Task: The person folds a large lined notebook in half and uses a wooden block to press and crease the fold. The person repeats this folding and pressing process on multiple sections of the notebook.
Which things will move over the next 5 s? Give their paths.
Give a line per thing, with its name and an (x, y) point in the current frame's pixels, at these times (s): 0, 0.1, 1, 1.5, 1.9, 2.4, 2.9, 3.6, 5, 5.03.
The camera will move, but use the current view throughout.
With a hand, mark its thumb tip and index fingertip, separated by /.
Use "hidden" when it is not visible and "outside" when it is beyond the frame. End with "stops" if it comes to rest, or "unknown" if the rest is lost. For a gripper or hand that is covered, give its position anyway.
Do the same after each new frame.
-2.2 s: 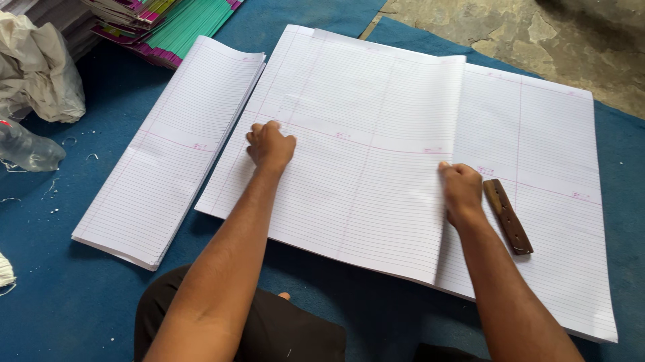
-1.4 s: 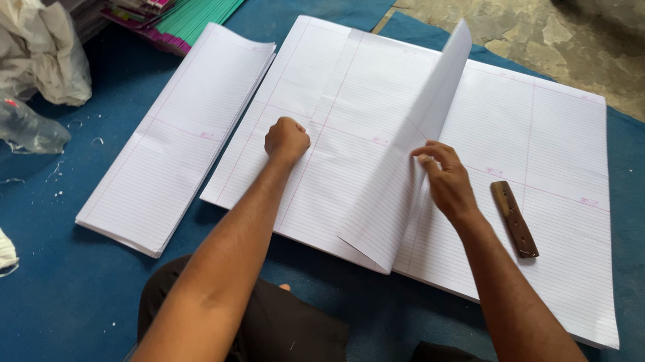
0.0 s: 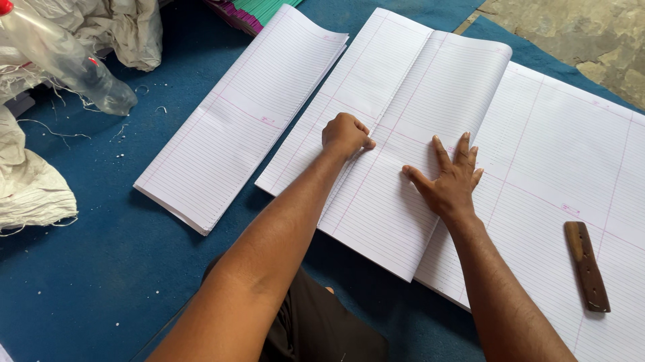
dark wooden block: (587, 266) (587, 266) (587, 266) (587, 266) (587, 266) (586, 269) (558, 233) (450, 199) (504, 64) (504, 63)
bunch of lined paper sheets: (413, 151) (413, 151) (414, 151) (414, 152) (417, 152) (420, 153) (423, 153) (427, 151) (422, 148) (422, 147)
left hand: (374, 144)/(365, 138) (374, 144)/(366, 138) (372, 142)/(368, 139) (378, 143)/(380, 144) (391, 161)/(396, 144) (397, 172)/(410, 132) (399, 173)/(421, 131) (401, 174)/(414, 119) (395, 169)/(416, 116) (395, 169)/(416, 117)
right hand: (405, 172)/(435, 143) (405, 172)/(435, 143) (396, 174)/(429, 147) (397, 172)/(428, 144) (463, 165)/(473, 147) (556, 254)/(584, 239) (540, 234)/(546, 227) (439, 210)/(434, 185) (497, 80)/(503, 57) (497, 80)/(504, 57)

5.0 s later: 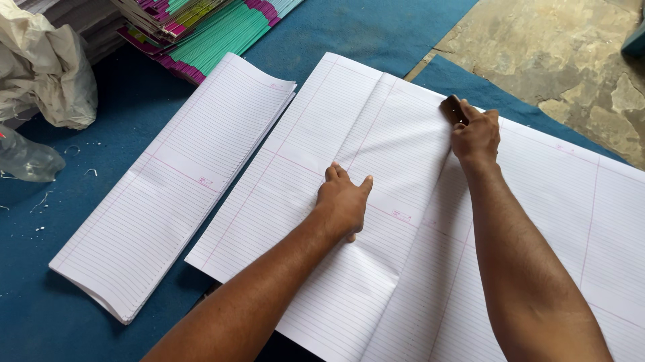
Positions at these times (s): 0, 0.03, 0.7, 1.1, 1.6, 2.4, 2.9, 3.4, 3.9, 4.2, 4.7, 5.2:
dark wooden block: (460, 117) (460, 115) (463, 120) (450, 161) (424, 234) outside outside outside outside outside outside outside
bunch of lined paper sheets: (381, 206) (381, 205) (382, 209) (380, 212) (379, 213) (381, 229) (378, 227) (375, 225) (372, 227) (373, 228) (372, 217) (395, 229)
left hand: (346, 238)/(369, 175) (346, 238)/(369, 175) (348, 238)/(368, 177) (343, 239)/(368, 178) (351, 241)/(358, 186) (351, 243)/(357, 192) (349, 236)/(343, 215) (355, 250)/(362, 246) (401, 316)/(375, 254) (399, 313)/(375, 258) (391, 275)/(392, 229) (421, 245)/(414, 218)
right hand: (459, 127)/(464, 102) (459, 126)/(465, 101) (463, 134)/(469, 109) (446, 164)/(449, 139) (421, 221)/(416, 196) outside/(366, 337) outside (456, 359)/(449, 323) outside outside outside (546, 331)/(576, 315)

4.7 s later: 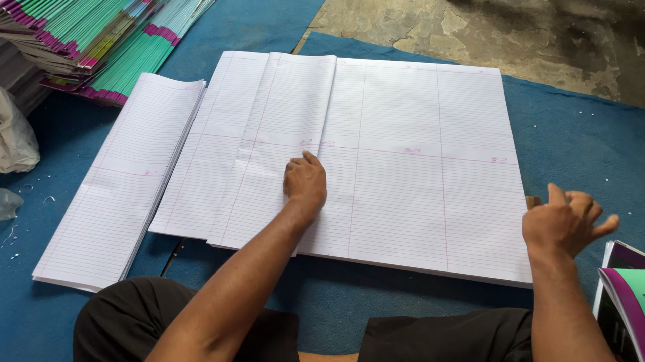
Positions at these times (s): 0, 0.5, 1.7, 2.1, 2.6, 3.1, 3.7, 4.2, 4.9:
bunch of lined paper sheets: (284, 146) (298, 144) (300, 143) (256, 142) (157, 149) (118, 175) (123, 179) (126, 179) (131, 178)
left hand: (312, 183)/(302, 151) (317, 147)/(308, 133) (264, 150)/(254, 143) (222, 143)/(213, 131) (112, 154)/(110, 144) (68, 183)/(69, 173) (74, 190)/(60, 183) (73, 191)/(73, 190) (105, 165)/(113, 155)
right hand: (540, 204)/(554, 196) (407, 170)/(430, 159) (313, 176)/(327, 166) (262, 174)/(277, 164) (155, 184)/(173, 172) (109, 210)/(134, 197) (99, 220)/(126, 215) (102, 221)/(129, 220) (166, 176)/(185, 177)

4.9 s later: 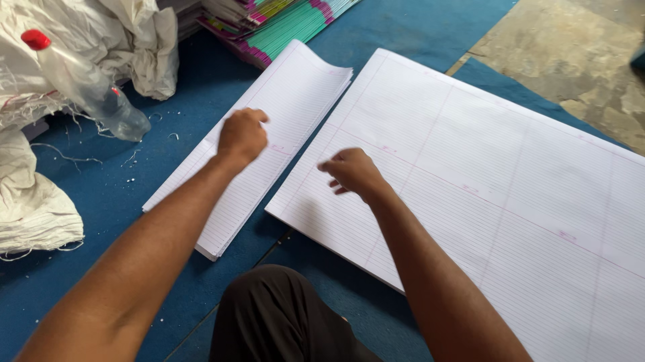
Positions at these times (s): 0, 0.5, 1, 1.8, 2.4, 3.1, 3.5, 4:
bunch of lined paper sheets: (474, 196) (474, 196) (474, 196) (443, 190) (440, 192) (438, 193) (442, 193) (435, 191)
left hand: (259, 127)/(266, 119) (390, 204)/(391, 194) (468, 255)/(464, 254) (627, 341)/(630, 332) (644, 353)/(629, 331) outside/(644, 324) outside outside/(637, 255)
right hand: (320, 164)/(329, 169) (439, 233)/(446, 223) (529, 284)/(535, 279) outside outside outside outside outside

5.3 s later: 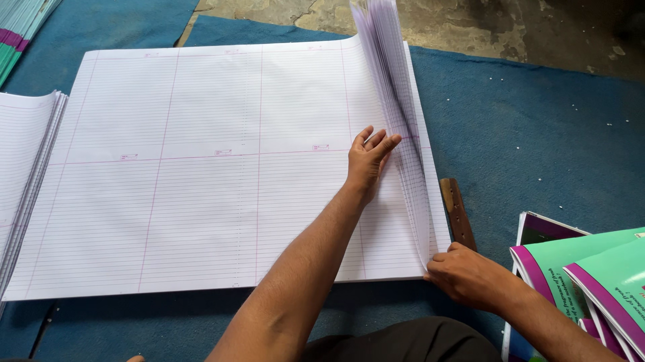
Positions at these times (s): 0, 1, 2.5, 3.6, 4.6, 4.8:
left hand: (398, 137)/(372, 127) (396, 149)/(400, 131) (400, 158)/(398, 128) (401, 153)/(386, 122) (407, 148)/(407, 151) (408, 147)/(406, 151)

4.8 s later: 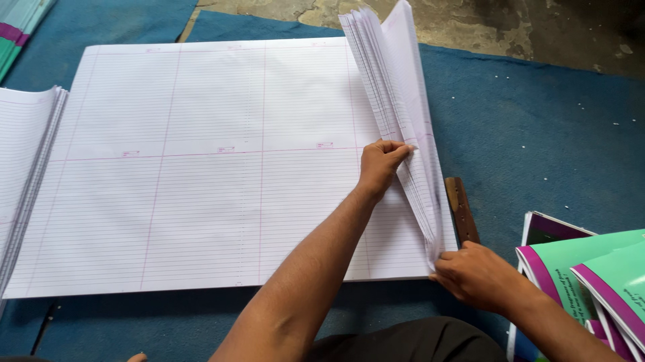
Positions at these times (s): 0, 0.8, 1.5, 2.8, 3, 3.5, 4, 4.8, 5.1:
bunch of lined paper sheets: (260, 160) (256, 158) (258, 158) (231, 170) (223, 164) (229, 166) (175, 167) (148, 167) (142, 167)
left hand: (411, 147)/(409, 150) (410, 141)/(405, 154) (415, 137)/(392, 112) (322, 156)/(320, 162) (274, 164)/(274, 167) (166, 181)/(162, 181) (89, 180)/(82, 180) (43, 185)/(34, 189) (32, 189)/(30, 191)
right hand: (430, 280)/(452, 283) (433, 171)/(433, 183) (444, 165)/(436, 184) (319, 172)/(336, 175) (310, 176)/(330, 160) (263, 184)/(289, 144) (223, 183)/(248, 141) (198, 187)/(224, 145) (200, 164)/(218, 134)

